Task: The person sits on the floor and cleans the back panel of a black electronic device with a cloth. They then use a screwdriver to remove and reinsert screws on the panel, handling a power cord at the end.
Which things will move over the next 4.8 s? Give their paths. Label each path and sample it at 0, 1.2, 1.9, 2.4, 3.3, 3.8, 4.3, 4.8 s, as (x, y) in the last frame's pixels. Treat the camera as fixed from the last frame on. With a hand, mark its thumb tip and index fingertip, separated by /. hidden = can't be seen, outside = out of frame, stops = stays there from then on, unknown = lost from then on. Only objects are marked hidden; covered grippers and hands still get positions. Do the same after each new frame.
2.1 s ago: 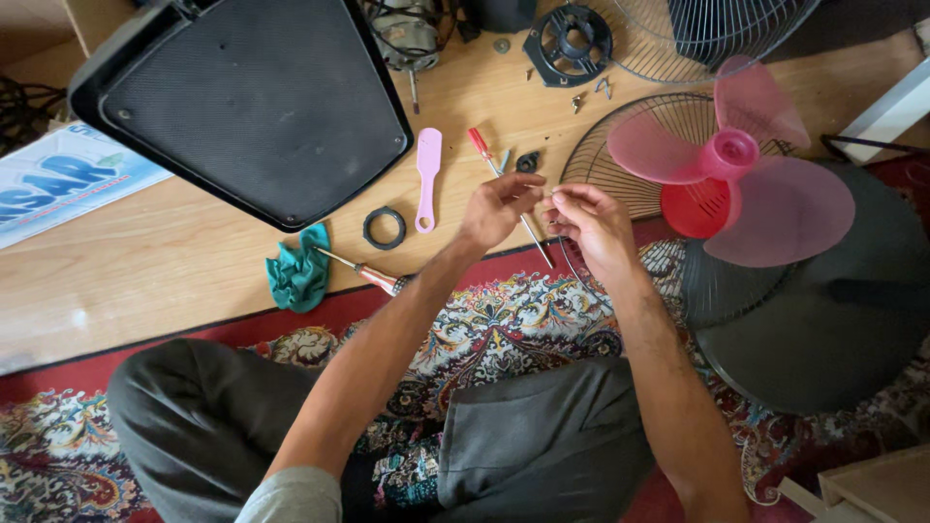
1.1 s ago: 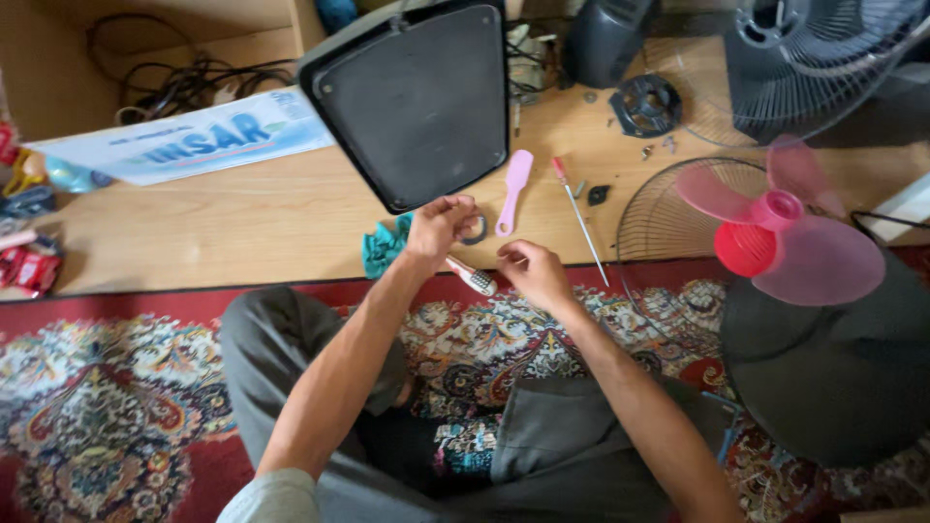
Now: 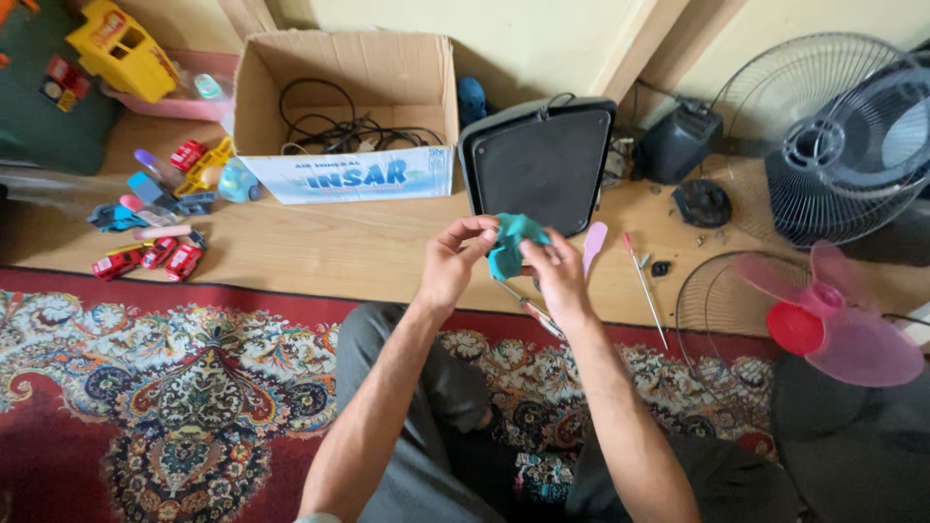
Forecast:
teal cloth: (513, 241) (541, 239) (533, 229) (604, 271) (663, 332) (617, 376) (611, 376) (625, 365)
left hand: (493, 234)/(496, 224) (516, 256)/(513, 244) (507, 226)/(510, 224) (590, 270)/(592, 269) (659, 348)/(663, 317) (591, 417)/(600, 416) (582, 422)/(595, 425) (608, 408)/(613, 404)
right hand: (528, 245)/(522, 236) (533, 247)/(529, 235) (527, 226)/(523, 223) (614, 265)/(608, 260) (675, 346)/(677, 339) (627, 390)/(641, 386) (626, 397)/(632, 395) (641, 378)/(651, 374)

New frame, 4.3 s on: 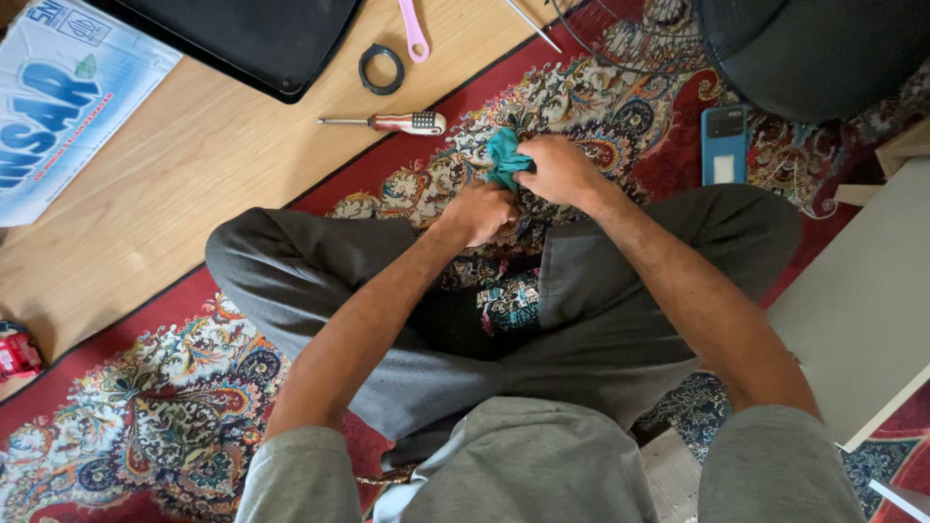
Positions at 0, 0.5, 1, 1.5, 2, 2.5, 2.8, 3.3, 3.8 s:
teal cloth: (504, 157) (503, 144) (442, 107) (278, 184) (171, 236) outside outside outside outside
left hand: (496, 229)/(509, 223) (500, 209)/(503, 202) (421, 159)/(393, 129) (242, 211)/(140, 197) outside unknown
right hand: (519, 179)/(525, 170) (513, 155)/(522, 141) (444, 106)/(433, 79) (281, 116)/(263, 118) (55, 32)/(84, 73) outside unknown

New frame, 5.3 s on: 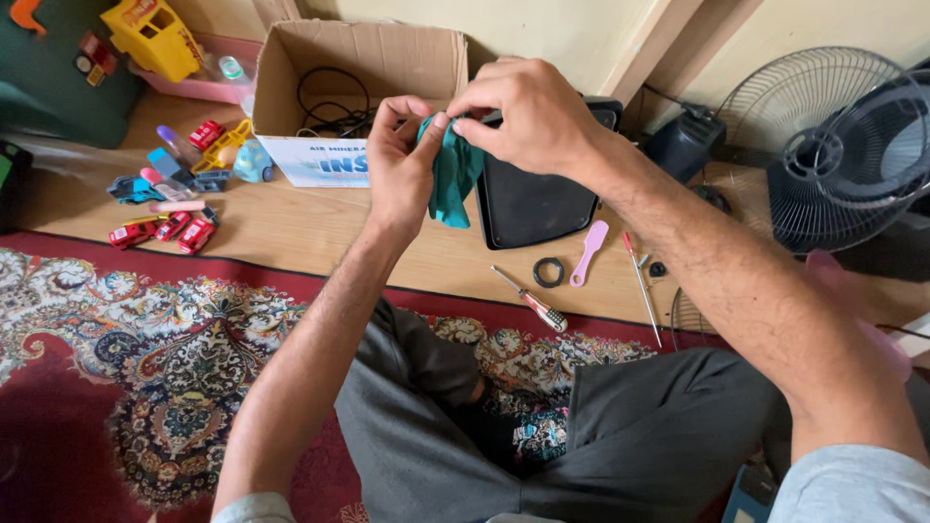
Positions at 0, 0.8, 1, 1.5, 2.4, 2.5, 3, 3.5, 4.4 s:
teal cloth: (452, 171) (476, 141) (485, 130) (491, 147) (452, 219) (449, 227) (426, 247) (420, 258) (379, 267)
small metal screw: (449, 119) hidden hidden hidden hidden hidden hidden hidden (431, 242)
left hand: (444, 117)/(426, 111) (468, 100)/(448, 92) (480, 92)/(455, 79) (490, 97)/(469, 105) (456, 193)/(446, 185) (455, 205)/(447, 194) (414, 222)/(408, 212) (381, 240)/(375, 231) (428, 248)/(429, 233)
right hand: (462, 127)/(457, 115) (500, 86)/(494, 76) (507, 87)/(494, 71) (518, 111)/(513, 103) (522, 177)/(517, 179) (512, 196)/(508, 199) (472, 254)/(472, 256) (412, 284)/(405, 283) (438, 241)/(434, 250)

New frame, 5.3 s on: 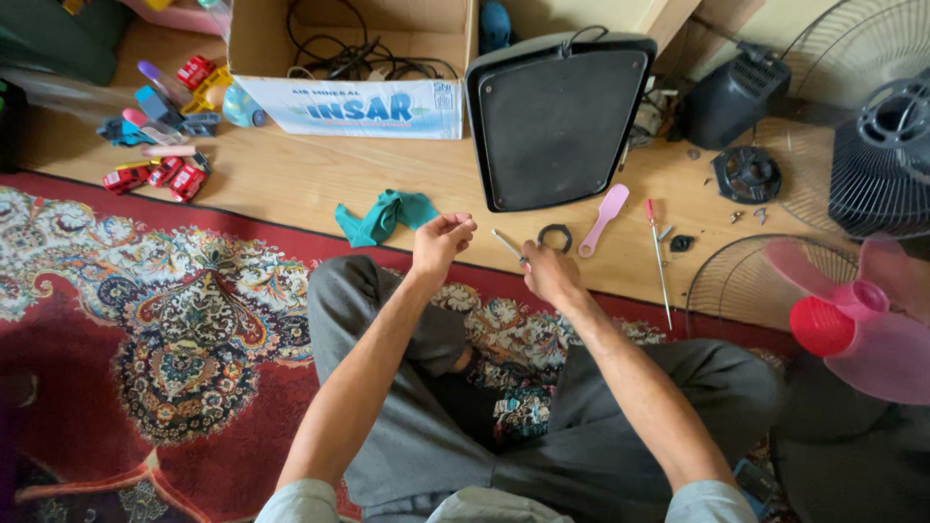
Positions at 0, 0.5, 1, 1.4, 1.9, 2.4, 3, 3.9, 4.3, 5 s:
screwdriver with red and white handle: (525, 260) (556, 250) (663, 243) (732, 253) (791, 260) (839, 242) (855, 162) (792, 142) (760, 148) (704, 166)
small metal screw: (475, 199) (504, 194) (595, 148) (680, 143) (730, 147) (760, 126) (752, 71) (712, 66) (699, 66) (646, 90)
left hand: (470, 226)/(469, 220) (501, 199)/(503, 194) (571, 148)/(584, 149) (657, 139)/(675, 143) (704, 138)/(721, 140) (738, 118)/(747, 126) (729, 73)/(737, 82) (692, 67)/(710, 68) (678, 70)/(698, 67) (632, 95)/(649, 91)
right hand: (529, 268)/(531, 255) (552, 251)/(552, 241) (659, 250)/(650, 217) (721, 265)/(715, 226) (773, 273)/(766, 230) (794, 262)/(832, 222) (824, 192)/(838, 166) (770, 165)/(780, 143) (759, 158)/(743, 152) (718, 166)/(688, 166)

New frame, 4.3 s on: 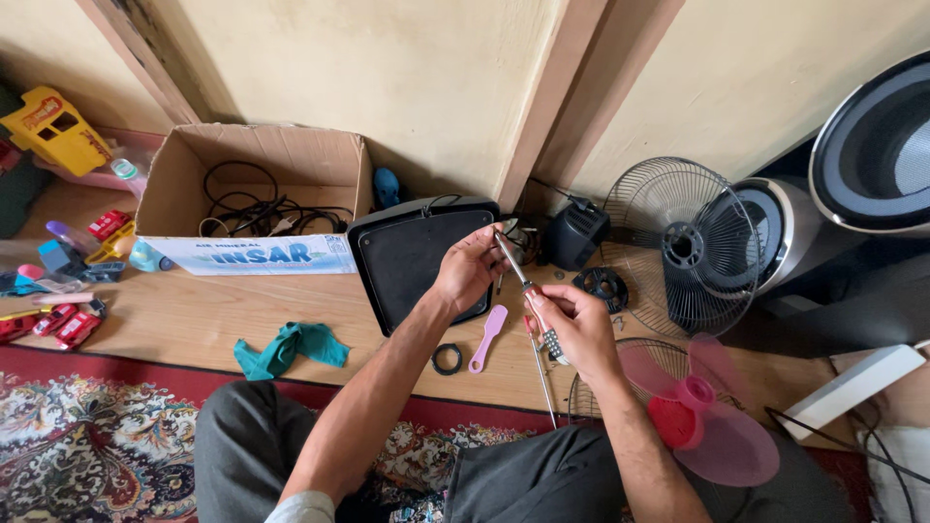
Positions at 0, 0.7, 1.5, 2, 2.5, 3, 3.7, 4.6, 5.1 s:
screwdriver with red and white handle: (530, 293) (505, 305) (499, 296) (469, 291) (435, 272) (427, 262) (421, 259) stops
small metal screw: (496, 230) (467, 244) (470, 256) (446, 250) (423, 234) stops
left hand: (486, 230)/(500, 228) (460, 246)/(472, 243) (458, 254)/(470, 254) (436, 252)/(447, 249) (416, 239)/(423, 234) (410, 233)/(417, 228) (407, 232)/(416, 229) (416, 236)/(427, 239) (415, 238)/(427, 236)
right hand: (539, 299)/(532, 293) (521, 303)/(502, 302) (510, 315)/(507, 296) (470, 297)/(474, 288) (438, 289)/(443, 262) (428, 279)/(435, 253) (424, 272)/(427, 247) (429, 292)/(422, 261) (412, 274)/(422, 252)

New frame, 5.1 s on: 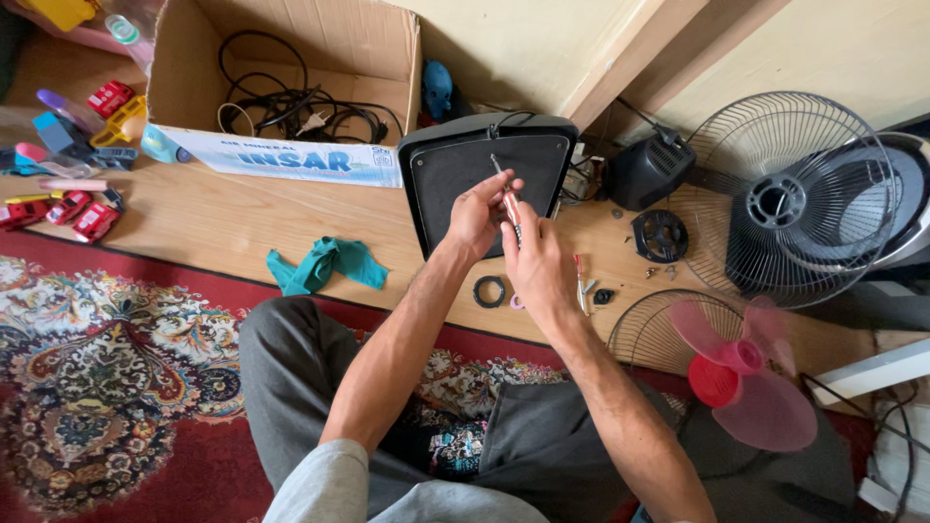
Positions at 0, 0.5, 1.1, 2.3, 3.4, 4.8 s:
left hand: (500, 176)/(513, 173) (507, 186)/(518, 181) (518, 180)/(521, 187) (521, 187)/(522, 187) (522, 186)/(523, 197) (506, 190)/(520, 183)
right hand: (506, 228)/(521, 203) (517, 243)/(537, 207) (519, 233)/(532, 204) (508, 230)/(524, 204) (509, 233)/(523, 203) (517, 217)/(533, 224)

